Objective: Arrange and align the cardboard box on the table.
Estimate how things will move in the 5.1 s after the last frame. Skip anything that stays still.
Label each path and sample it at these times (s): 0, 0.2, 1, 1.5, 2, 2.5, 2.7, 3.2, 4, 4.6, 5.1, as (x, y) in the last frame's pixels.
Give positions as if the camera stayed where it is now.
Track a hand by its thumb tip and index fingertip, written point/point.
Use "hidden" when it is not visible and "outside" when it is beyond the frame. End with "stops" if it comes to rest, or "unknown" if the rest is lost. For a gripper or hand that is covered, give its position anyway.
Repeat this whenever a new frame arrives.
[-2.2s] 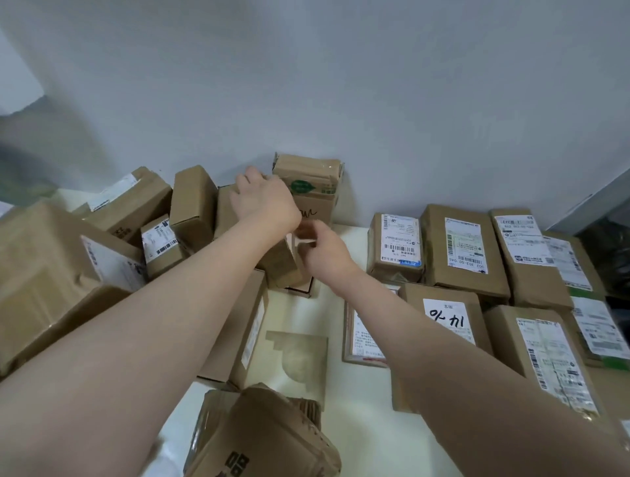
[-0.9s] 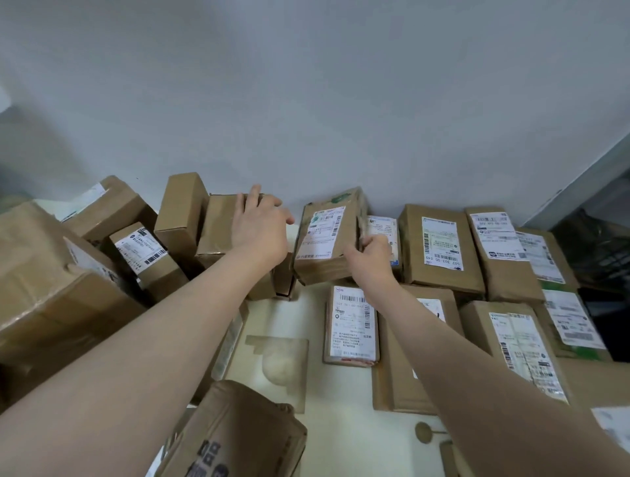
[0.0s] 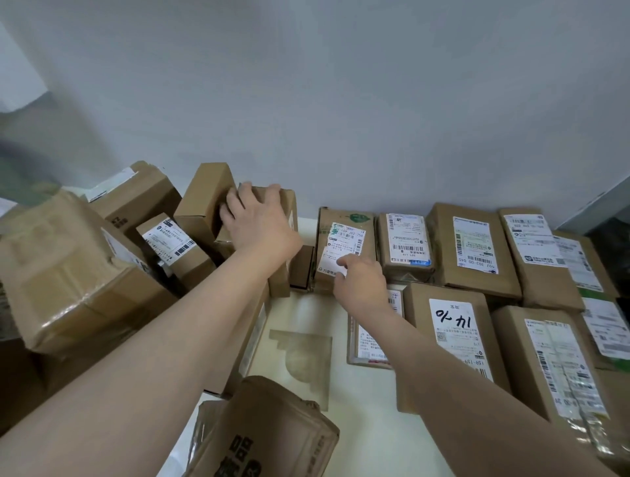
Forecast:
small flat box with small label: (302, 268) (302, 268) (278, 234) (276, 231) (276, 233) (296, 280) stops
cardboard box with blue-edged long label: (264, 231) (269, 223) (219, 186) (225, 200) (226, 206) (246, 206) (300, 218) (418, 364) outside outside outside
crumpled box with black Chinese print: (266, 433) (266, 433) (266, 433) (266, 433) (266, 433) (266, 433) (266, 433) (266, 433) (266, 433) (267, 466) (341, 409)
left hand: (289, 231)/(275, 186) (285, 230)/(274, 184) (245, 195)/(191, 156) (251, 209)/(202, 168) (252, 219)/(209, 176) (258, 217)/(211, 166) (291, 235)/(253, 193) (405, 352)/(361, 323) outside outside/(242, 454) (279, 464)/(292, 434)
right hand: (343, 272)/(341, 256) (321, 278)/(322, 254) (285, 266)/(303, 226) (277, 280)/(285, 256) (277, 279)/(260, 267) (298, 229)/(303, 235) (331, 223)/(313, 234) (450, 359)/(434, 331) outside outside/(394, 450) outside/(377, 413)

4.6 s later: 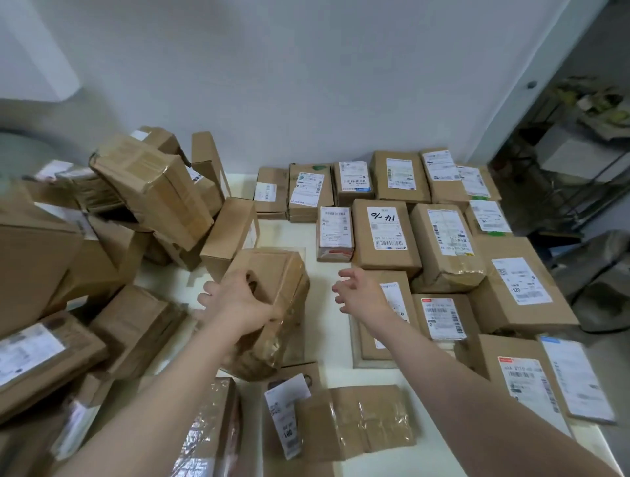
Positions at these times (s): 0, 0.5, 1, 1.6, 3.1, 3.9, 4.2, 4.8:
crumpled box with black Chinese print: (264, 305) (308, 268) (303, 240) (289, 244) (279, 250) stops
small box with yellow-marked label: hidden (238, 303) (253, 306) (231, 318) (322, 294) (324, 303) (327, 294) (327, 298)
small box wrapped in glossy tape: (354, 421) (354, 421) (354, 421) (354, 421) (354, 421) (354, 421) (354, 421) (341, 415)
left hand: (283, 314)/(246, 273) (268, 277)/(275, 263) (257, 323)/(262, 269) (233, 333)/(240, 280) (291, 293)/(282, 270) (297, 341)/(304, 292) (310, 324)/(306, 292) (302, 352)/(300, 325)
right hand: (340, 282)/(338, 274) (318, 265)/(327, 257) (311, 229)/(321, 236) (304, 235)/(302, 239) (338, 270)/(348, 258) (337, 296)/(340, 273) (348, 315)/(350, 286) (373, 464)/(353, 366)

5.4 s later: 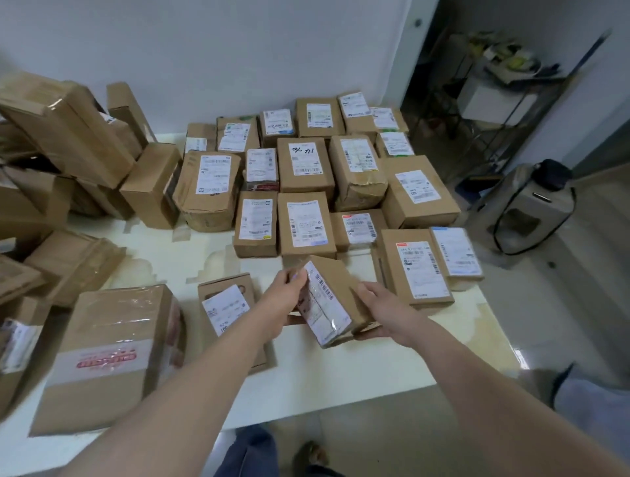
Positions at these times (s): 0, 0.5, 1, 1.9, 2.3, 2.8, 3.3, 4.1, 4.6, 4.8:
small box wrapped in glossy tape: (332, 300) (357, 293) (371, 270) stops
flat box with skewed label: (231, 317) (231, 317) (231, 317) (284, 330) (323, 312) (308, 307) stops
large box with red-and-white tape: (110, 356) (110, 356) (110, 356) (110, 356) (110, 356) (131, 359) (78, 349) stops
large taped box with red-marked label: (64, 128) (64, 128) (64, 128) (64, 128) (64, 128) (64, 128) (64, 128) (46, 126) (186, 208) (234, 266)
left hand: (305, 270)/(303, 273) (356, 298)/(341, 282) (362, 292)/(353, 280) (267, 330)/(252, 314) (309, 323)/(302, 307) (171, 320)/(121, 282) (127, 203)/(82, 178) (44, 130)/outside (142, 188)/(129, 186) (198, 245)/(194, 255)
right hand: (354, 282)/(352, 288) (367, 314)/(378, 303) (374, 323)/(372, 319) (313, 346)/(316, 346) (341, 354)/(354, 343) (221, 310)/(221, 312) (173, 236)/(171, 234) (79, 123)/(71, 142) (187, 190)/(196, 201) (237, 249)/(246, 256)

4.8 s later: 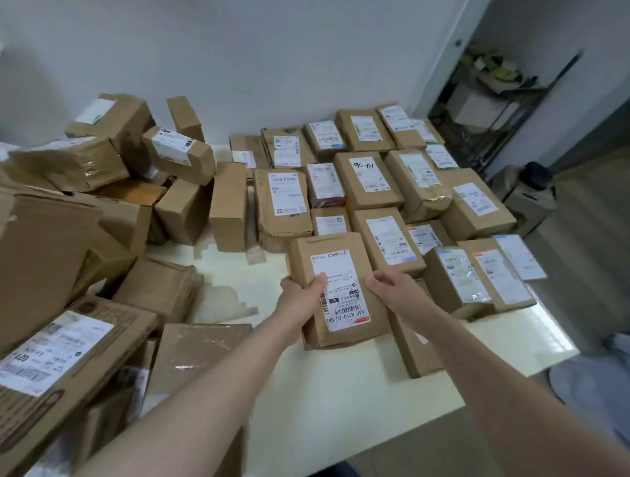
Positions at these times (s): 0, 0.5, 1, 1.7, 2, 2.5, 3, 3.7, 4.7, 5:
large taped box with red-marked label: (337, 288) (364, 326) (370, 336) (370, 336) (370, 336) (370, 336) (370, 336) (370, 336) hidden hidden
mailer box with QR code label: (229, 205) (229, 205) (229, 205) (225, 223) (229, 242) (256, 264) (294, 269) (294, 273) (305, 279) (305, 279)
thin mailer box with barcode label: (184, 116) (184, 116) (184, 116) (184, 116) (184, 116) (184, 116) (184, 116) (184, 116) (176, 131) (191, 131)
small oblong box with black-striped label: (179, 153) (179, 153) (179, 153) (179, 153) (179, 153) (179, 153) (179, 153) (179, 153) (154, 147) (122, 159)
left hand: (320, 273)/(301, 282) (338, 315)/(311, 305) (240, 239)/(192, 218) (215, 227)/(186, 212) (199, 259)/(195, 246) (221, 306)/(245, 287) (275, 304)/(282, 287) (268, 279)/(254, 264) (169, 160)/(147, 136) (161, 161)/(156, 153)
right hand: (365, 275)/(364, 280) (399, 298)/(397, 292) (295, 239)/(292, 232) (304, 228)/(291, 217) (307, 221)/(300, 212) (332, 248)/(323, 250) (340, 277)/(331, 275) (340, 263)/(331, 256) (172, 119)/(198, 117) (208, 120)/(209, 113)

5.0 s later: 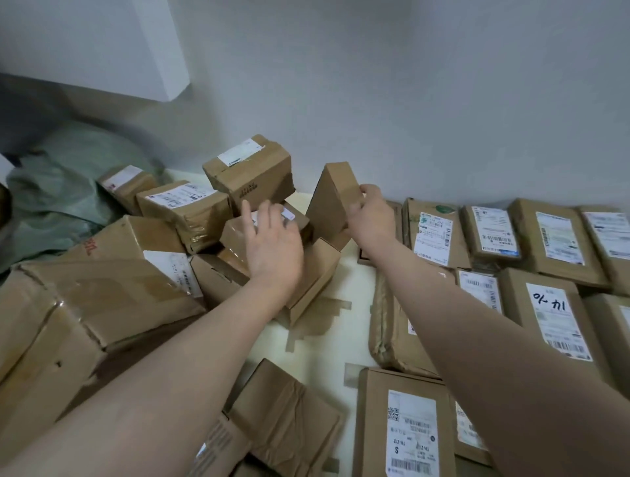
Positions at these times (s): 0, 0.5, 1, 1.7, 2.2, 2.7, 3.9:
thin mailer box with barcode label: (333, 202) (329, 204) (333, 204) (347, 228) (346, 217) (333, 224) (340, 224)
cardboard box with red-cornered label: (289, 213) (289, 213) (289, 213) (289, 213) (289, 213) hidden (285, 192)
tall taped box with blue-cornered label: (250, 172) (250, 172) (250, 172) (250, 172) (250, 172) (250, 172) (228, 159)
left hand: (290, 238)/(288, 224) (314, 248)/(301, 227) (343, 181)/(326, 156) (323, 238)/(327, 225) (309, 241)/(319, 222) (281, 212)/(289, 188) (243, 192)/(201, 146)
right hand: (360, 201)/(362, 189) (355, 203)/(347, 188) (347, 212)/(338, 227) (350, 233)/(370, 217) (342, 224)/(356, 207) (337, 247)/(342, 225) (296, 232)/(292, 234)

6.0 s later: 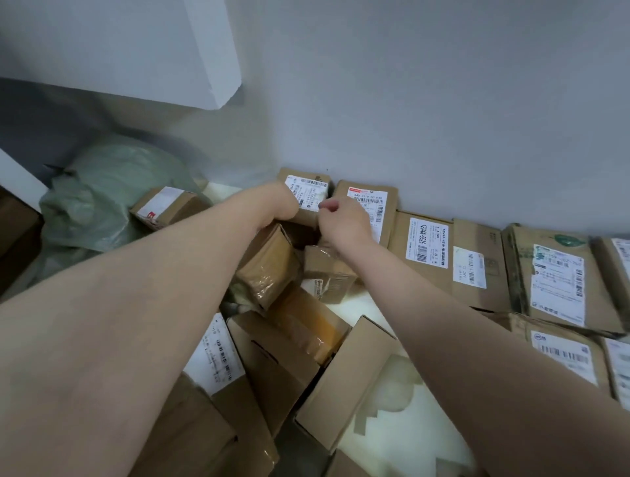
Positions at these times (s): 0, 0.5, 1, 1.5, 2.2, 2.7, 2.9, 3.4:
narrow plain box with side label: (346, 382) (339, 384) (437, 395) (438, 374) (423, 363) (476, 363) (472, 367) (472, 367)
left hand: (279, 201)/(277, 202) (352, 251)/(358, 226) (429, 364)/(384, 328) (417, 387)/(413, 351) (426, 372)/(390, 312) (483, 379)/(460, 345) (421, 393)/(407, 357) outside/(346, 455)
right hand: (327, 211)/(319, 205) (352, 318)/(364, 320) (525, 379)/(521, 372) (508, 350)/(472, 348) (463, 405)/(450, 423) (518, 395)/(527, 396) (509, 417)/(507, 415) outside

